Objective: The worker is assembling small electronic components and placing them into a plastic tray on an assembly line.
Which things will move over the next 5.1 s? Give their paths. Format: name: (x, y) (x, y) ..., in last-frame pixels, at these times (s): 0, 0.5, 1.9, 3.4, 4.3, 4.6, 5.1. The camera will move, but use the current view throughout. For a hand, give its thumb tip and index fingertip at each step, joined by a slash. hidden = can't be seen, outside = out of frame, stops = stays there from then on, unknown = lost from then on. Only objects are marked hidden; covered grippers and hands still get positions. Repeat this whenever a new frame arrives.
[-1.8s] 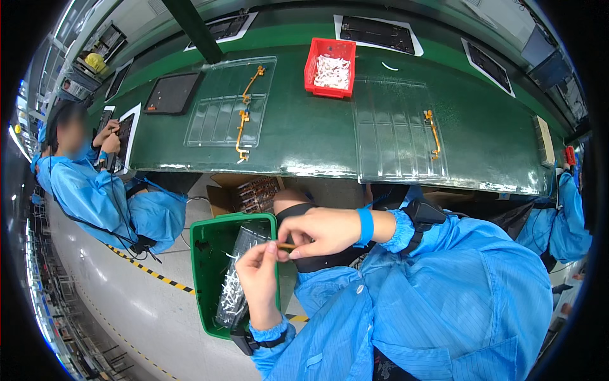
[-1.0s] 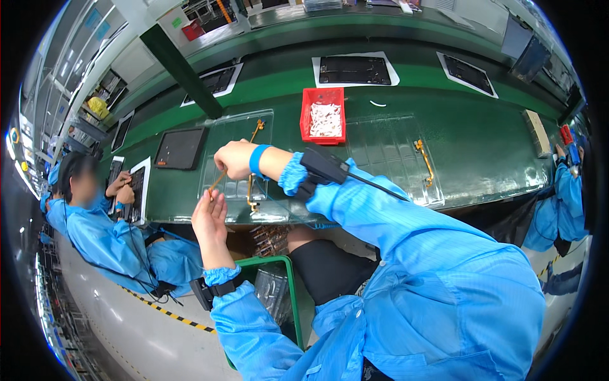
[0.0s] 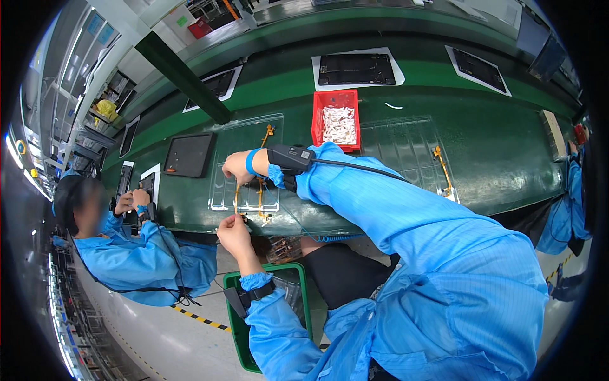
orange flex cable: (444, 170) hidden (455, 200) (304, 335) (294, 326) (299, 328) (304, 328)
left hand: (237, 214)/(237, 217) (223, 226)/(229, 225) (444, 202)/(443, 206) (311, 334)/(308, 334) (302, 337)/(290, 336) (305, 329)/(299, 331) (307, 329)/(303, 332)
right hand: (240, 184)/(231, 177) (218, 165)/(220, 166) (450, 202)/(446, 179) (313, 334)/(306, 330) (295, 320)/(293, 316) (301, 321)/(297, 318) (304, 323)/(302, 320)

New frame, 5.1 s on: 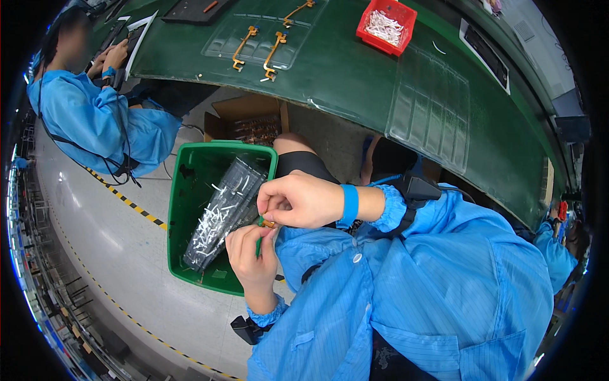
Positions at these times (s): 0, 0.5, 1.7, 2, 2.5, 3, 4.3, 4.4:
orange flex cable: (269, 223) (270, 216) (299, 209) (291, 208) (285, 207) (308, 217) (302, 220) (300, 208)
left hand: (267, 230)/(262, 230) (213, 240)/(202, 237) (296, 212)/(291, 202) (246, 216)/(249, 207) (237, 213)/(242, 198) (287, 216)/(284, 211) (285, 214)/(282, 215) (240, 212)/(241, 211)
right hand: (270, 216)/(268, 212) (270, 210)/(266, 205) (310, 212)/(307, 212) (316, 212)/(305, 211) (313, 205)/(294, 207) (333, 224)/(317, 213) (314, 218)/(310, 219) (317, 211)/(310, 213)

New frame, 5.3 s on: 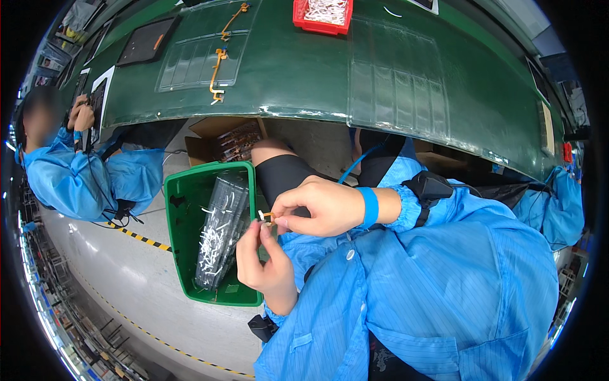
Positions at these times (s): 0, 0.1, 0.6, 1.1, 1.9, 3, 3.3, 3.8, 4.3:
orange flex cable: (270, 218) (270, 217) (271, 221) (277, 218) (287, 220) (284, 200) (280, 164) (262, 175) (166, 99)
left hand: (265, 227)/(261, 220) (269, 224)/(263, 216) (271, 224)/(264, 217) (272, 226)/(270, 219) (283, 225)/(284, 223) (262, 224)/(260, 217) (243, 253)/(248, 252) (236, 197)/(253, 178) (162, 104)/(167, 105)
right hand: (284, 226)/(281, 225) (284, 225)/(281, 222) (287, 226)/(280, 222) (291, 224)/(289, 222) (300, 226)/(297, 226) (297, 212)/(294, 208) (287, 178)/(278, 175) (289, 182)/(285, 176) (228, 175)/(223, 153)

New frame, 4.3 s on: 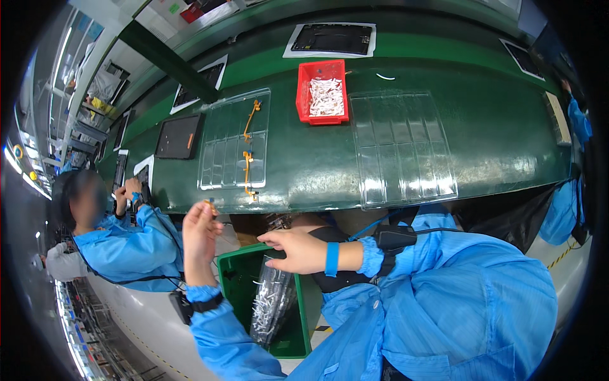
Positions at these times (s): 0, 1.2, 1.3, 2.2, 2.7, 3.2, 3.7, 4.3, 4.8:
orange flex cable: (210, 207) (225, 171) stops
empty clear plastic tray: (402, 149) (402, 149) (402, 149) (432, 150) outside hidden hidden hidden hidden
left hand: (207, 207)/(211, 207) (203, 154)/(203, 153) (199, 151)/(201, 151) unknown
right hand: (270, 262)/(264, 244) (388, 230)/(384, 222) (392, 221)/(389, 210) (458, 194)/(455, 181) unknown

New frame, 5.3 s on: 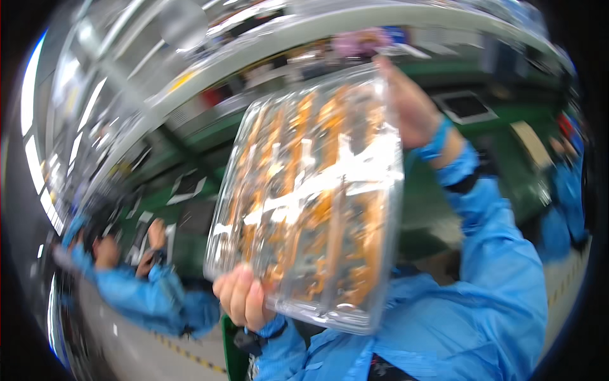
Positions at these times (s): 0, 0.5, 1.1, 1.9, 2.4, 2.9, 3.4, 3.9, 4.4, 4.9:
clear tray of orange flex cables: (304, 200) (399, 230) (411, 217) (419, 218) stops
clear tray of orange flex cables: (304, 196) (386, 231) (389, 227) (395, 215) (398, 213) (396, 214) (378, 218) (377, 226) (355, 227) (219, 117)
left hand: (272, 281)/(256, 289) (368, 279)/(370, 275) (356, 276)/(337, 252) (355, 243)/(343, 232) (358, 244)/(351, 228) (361, 273)/(355, 259) (310, 260)/(321, 237) (316, 255)/(315, 245) (312, 235)/(307, 222) (171, 134)/(182, 127)
right hand: (382, 61)/(337, 92) (420, 181)/(407, 186) (413, 241)/(423, 218) (419, 216)/(426, 197) (427, 210)/(424, 198) (433, 229)/(431, 217) (410, 222)/(405, 209) (410, 224)/(402, 214) (397, 229)/(390, 216) (384, 247)/(372, 244)

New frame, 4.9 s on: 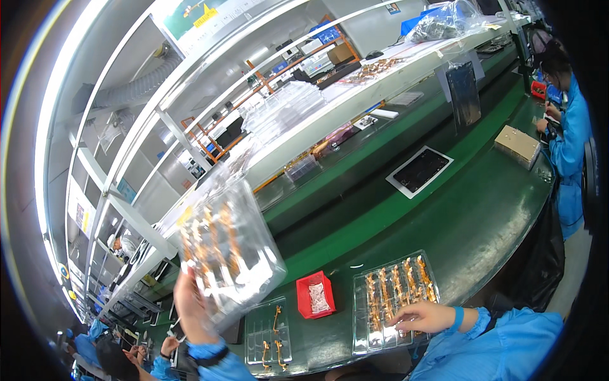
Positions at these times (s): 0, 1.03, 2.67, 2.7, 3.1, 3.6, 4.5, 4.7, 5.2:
clear tray of orange flex cables: (226, 252) hidden (244, 127) (244, 127) hidden hidden hidden hidden hidden
left hand: (188, 268)/(197, 259) (295, 286)/(287, 279) (242, 109)/(238, 121) (246, 105)/(240, 120) (253, 111)/(238, 127) (300, 257)/(300, 244) (383, 330)/(377, 328) (373, 314)/(367, 309) (371, 311)/(369, 308)
right hand: (399, 329)/(389, 328) (431, 318)/(431, 298) (425, 314)/(421, 301) (425, 314)/(421, 300) (428, 319)/(424, 304) (443, 310)/(447, 290) (392, 329)/(386, 313) stops

